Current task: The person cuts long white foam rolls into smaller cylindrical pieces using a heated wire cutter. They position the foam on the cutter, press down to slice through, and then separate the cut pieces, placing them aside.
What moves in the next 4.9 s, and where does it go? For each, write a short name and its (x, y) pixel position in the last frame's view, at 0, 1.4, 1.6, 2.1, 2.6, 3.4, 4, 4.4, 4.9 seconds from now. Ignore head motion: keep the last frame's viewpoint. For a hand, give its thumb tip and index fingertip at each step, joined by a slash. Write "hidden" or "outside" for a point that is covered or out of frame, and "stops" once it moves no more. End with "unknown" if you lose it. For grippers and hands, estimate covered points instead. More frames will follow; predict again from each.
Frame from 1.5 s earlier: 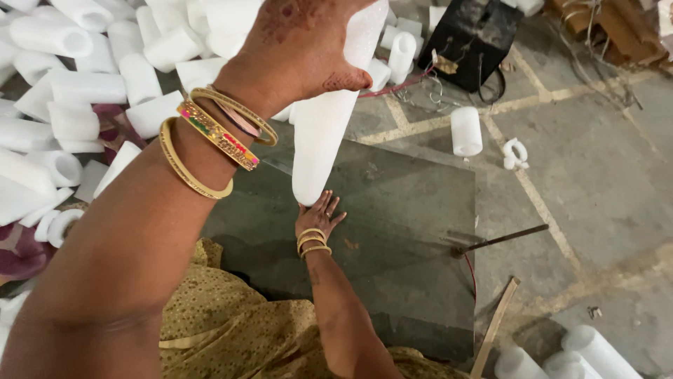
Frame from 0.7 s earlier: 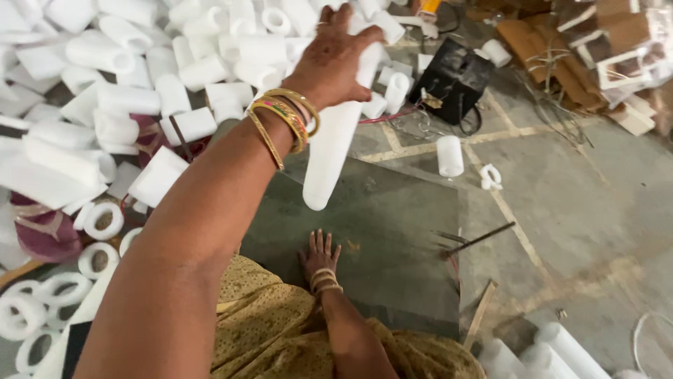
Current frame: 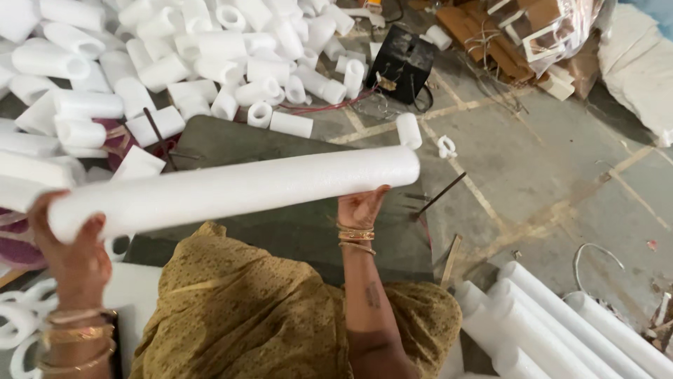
white foam roll: (233, 192) (177, 215) (182, 228) (313, 209) (358, 208) (351, 183) (346, 171) (342, 165) (335, 159)
left hand: (103, 221)/(69, 204) (73, 269)/(66, 253) (92, 249)/(64, 225) (309, 217)/(339, 169) (368, 197)/(395, 169) (356, 157)/(384, 132) (351, 143)/(383, 117) (344, 138)/(376, 111) (334, 133)/(367, 102)
right hand: (378, 184)/(370, 172) (311, 98)/(339, 58) (280, 232)/(275, 174) (291, 249)/(315, 217) (304, 232)/(333, 213) (310, 212)/(333, 200) (309, 203)/(332, 189) (306, 202)/(331, 187) (300, 197)/(324, 182)

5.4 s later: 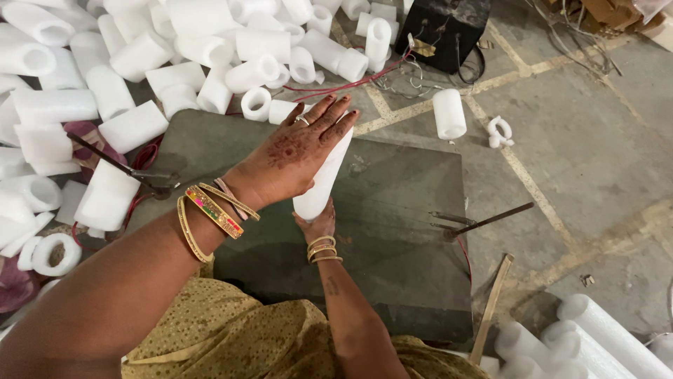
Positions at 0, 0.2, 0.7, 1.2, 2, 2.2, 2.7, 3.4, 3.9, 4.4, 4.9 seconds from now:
white foam roll: (325, 176) (321, 173) (316, 164) (310, 161) (304, 157) (304, 156) (303, 154) (327, 156) (327, 156) (233, 209) (220, 295)
left hand: (310, 163)/(355, 111) (306, 161)/(349, 107) (300, 149)/(343, 96) (292, 150)/(333, 91) (289, 148)/(323, 83) (288, 148)/(321, 81) (283, 136)/(313, 77) (315, 136)/(346, 82) (332, 144)/(363, 86) (147, 264)/(78, 199) outside/(62, 337)
right hand: (292, 213)/(326, 192) (290, 212)/(322, 191) (286, 208)/(317, 185) (281, 205)/(313, 180) (281, 205)/(314, 182) (279, 206)/(311, 182) (276, 204)/(313, 183) (295, 203)/(329, 186) (310, 227)/(339, 208) (335, 247)/(331, 224) (335, 265)/(331, 235)

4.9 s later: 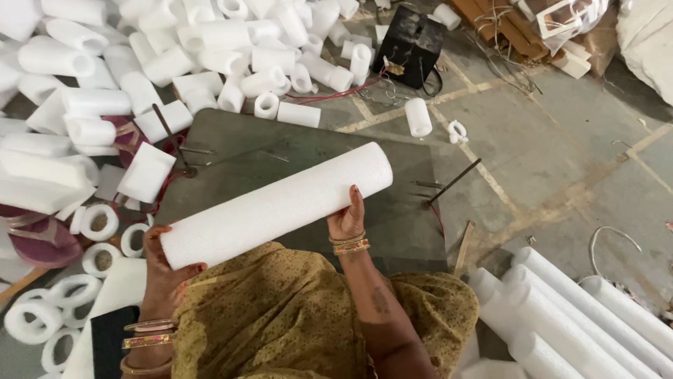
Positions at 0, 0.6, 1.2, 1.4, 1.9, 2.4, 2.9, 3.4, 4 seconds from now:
white foam roll: (279, 207) (226, 214) (223, 212) (241, 211) (327, 197) (320, 191) (323, 175) (325, 165) (323, 159)
left hand: (203, 266)/(173, 230) (181, 258)/(166, 233) (172, 250)/(159, 217) (201, 232)/(175, 196) (334, 218)/(338, 173) (325, 209)/(331, 167) (326, 188)/(337, 147) (329, 178)/(339, 136) (328, 172)/(336, 131)
right hand: (355, 190)/(348, 176) (354, 189)/(343, 178) (314, 70)/(362, 11) (286, 212)/(293, 161) (309, 217)/(325, 198) (296, 213)/(307, 194) (297, 204)/(306, 190) (299, 198)/(318, 182) (297, 193)/(317, 176)

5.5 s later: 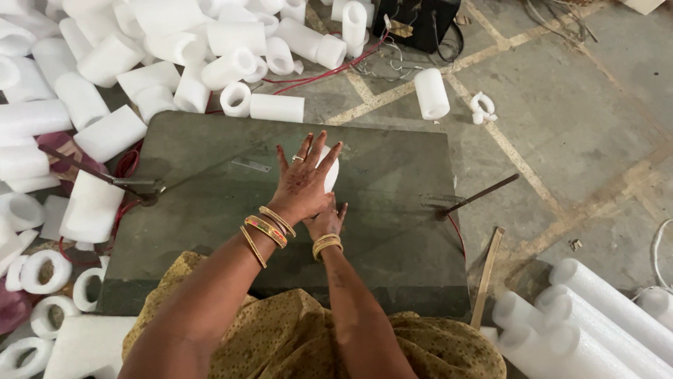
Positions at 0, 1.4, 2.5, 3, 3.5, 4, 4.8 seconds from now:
white foam roll: (329, 169) (306, 157) (332, 155) (339, 153) (342, 153) (330, 168) (253, 258)
left hand: (330, 198)/(338, 143) (311, 182)/(313, 126) (336, 181)/(341, 125) (343, 179)/(351, 123) (349, 175)/(352, 124) (345, 168)/(346, 120) (195, 330)/(156, 282)
right hand: (300, 212)/(323, 190) (284, 204)/(306, 179) (302, 200)/(323, 178) (310, 200)/(334, 177) (311, 201)/(342, 177) (307, 220)/(334, 199) (319, 239)/(313, 219)

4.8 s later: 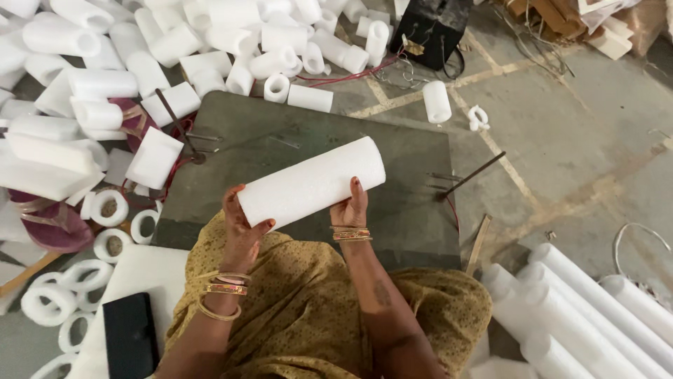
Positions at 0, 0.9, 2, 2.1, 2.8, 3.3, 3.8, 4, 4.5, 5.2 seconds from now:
white foam roll: (311, 183) (252, 188) (293, 206) (296, 210) (337, 205) (339, 186) (339, 180) stops
left hand: (274, 220)/(246, 186) (225, 199)/(230, 176) (298, 217)/(266, 172) (303, 221)/(276, 177) (334, 223)/(334, 198) (329, 218)/(328, 183) (328, 144)/(325, 129) (342, 141)/(342, 138) (343, 157)/(346, 160) (340, 160)/(343, 158)
right hand: (358, 177)/(350, 168) (327, 224)/(332, 203) (301, 235)/(319, 195) (301, 232)/(317, 196) (319, 215)/(343, 192) (320, 191)/(339, 177) (322, 188)/(350, 168) stops

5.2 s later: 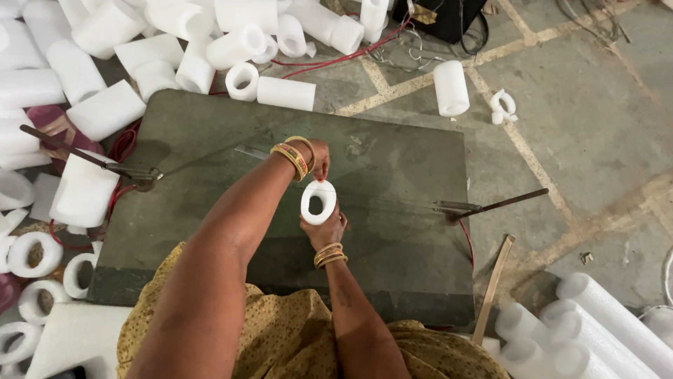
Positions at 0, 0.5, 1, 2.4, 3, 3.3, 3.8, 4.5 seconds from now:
white foam roll: (319, 202) (317, 198) (315, 196) (304, 186) (295, 177) (293, 175) (290, 173) (300, 174)
left hand: (321, 183)/(325, 179) (316, 178)/(319, 173) (315, 176)/(317, 170) (301, 163)/(304, 161) (292, 155)/(294, 153) (291, 155)/(295, 150) (288, 153)/(298, 151) (299, 156)/(313, 156)
right hand: (300, 218)/(331, 192) (299, 215)/(325, 191) (295, 213)/(324, 188) (287, 205)/(315, 184) (283, 199)/(314, 177) (282, 196)/(312, 175) (280, 193)/(309, 174) (290, 194)/(318, 176)

